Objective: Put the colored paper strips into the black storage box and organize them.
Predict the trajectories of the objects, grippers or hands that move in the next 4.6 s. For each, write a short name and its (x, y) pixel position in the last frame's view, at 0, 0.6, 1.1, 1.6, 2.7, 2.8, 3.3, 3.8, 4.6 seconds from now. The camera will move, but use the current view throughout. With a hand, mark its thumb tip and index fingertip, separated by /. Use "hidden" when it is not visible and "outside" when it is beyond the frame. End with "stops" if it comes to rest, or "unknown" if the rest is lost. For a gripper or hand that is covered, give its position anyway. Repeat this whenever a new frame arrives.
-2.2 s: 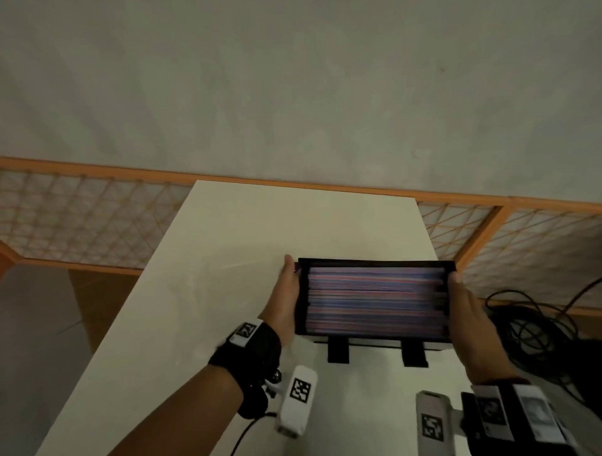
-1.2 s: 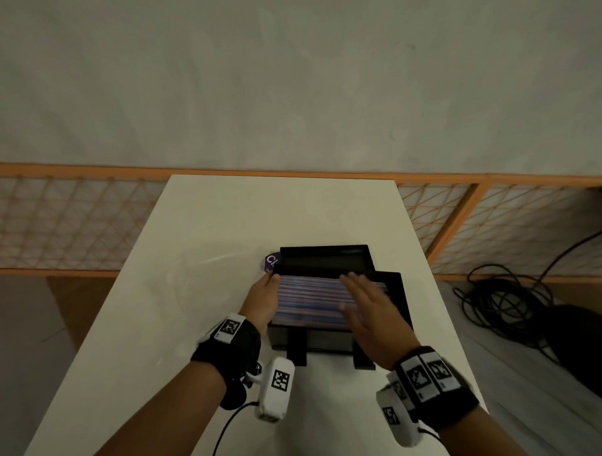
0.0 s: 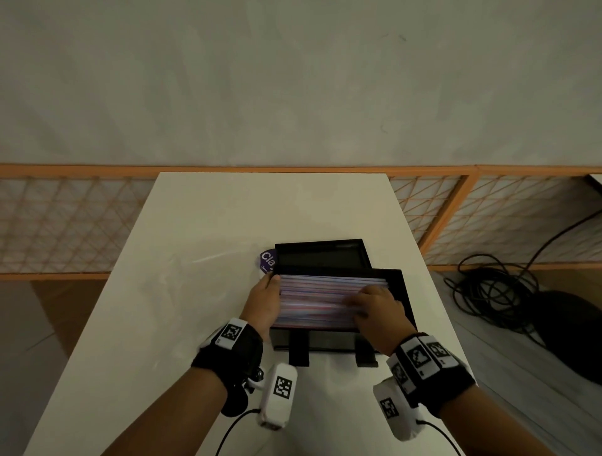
black storage box: (340, 310) (341, 308) (336, 276) (338, 296) (339, 288) (336, 289) (336, 289) (335, 273) (336, 281)
bunch of colored paper strips: (329, 301) (337, 301) (332, 277) (338, 291) (339, 295) (335, 297) (334, 281) (333, 278) (329, 283)
left hand: (277, 272)/(286, 269) (280, 270)/(293, 280) (254, 239)/(286, 242) (260, 247)/(292, 267) (278, 267)/(270, 257) (277, 270)/(267, 263) (279, 264)/(273, 259) (258, 246)/(272, 249) (275, 266)/(283, 275)
right hand: (354, 312)/(340, 297) (389, 273)/(401, 279) (414, 263)/(394, 250) (390, 248)/(385, 262) (403, 294)/(388, 303) (399, 293)/(383, 301) (313, 301)/(312, 309) (298, 266)/(289, 251) (334, 296)/(318, 286)

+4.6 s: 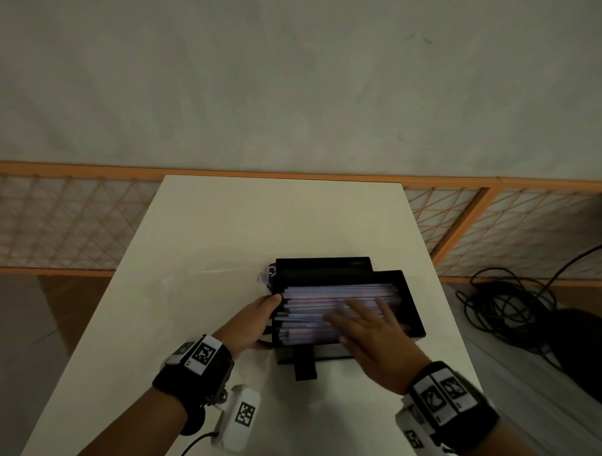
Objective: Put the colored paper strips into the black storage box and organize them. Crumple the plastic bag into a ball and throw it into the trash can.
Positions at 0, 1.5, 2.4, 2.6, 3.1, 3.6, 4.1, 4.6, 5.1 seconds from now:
black storage box: (346, 314) (328, 300) (330, 307) (326, 307) (329, 306) (327, 309) (328, 308) (327, 321) (327, 321)
bunch of colored paper strips: (339, 312) (323, 302) (322, 301) (321, 303) (322, 302) (318, 306) (319, 305) (319, 313) (319, 313)
clear plastic bag: (212, 290) (212, 290) (212, 290) (212, 290) (239, 302) (246, 321) (249, 321) (226, 208) (288, 234)
left hand: (280, 292)/(289, 299) (256, 296)/(276, 300) (221, 334)/(198, 295) (184, 322)/(195, 303) (274, 299)/(255, 298) (261, 298)/(256, 317) (262, 298)/(258, 313) (211, 219)/(173, 188) (284, 244)/(311, 239)
right hand: (344, 333)/(326, 316) (353, 288)/(381, 263) (381, 317)/(387, 312) (391, 297)/(402, 289) (372, 275)/(369, 279) (373, 288)/(368, 292) (390, 293)/(378, 287) (341, 247)/(331, 242) (311, 267)/(296, 229)

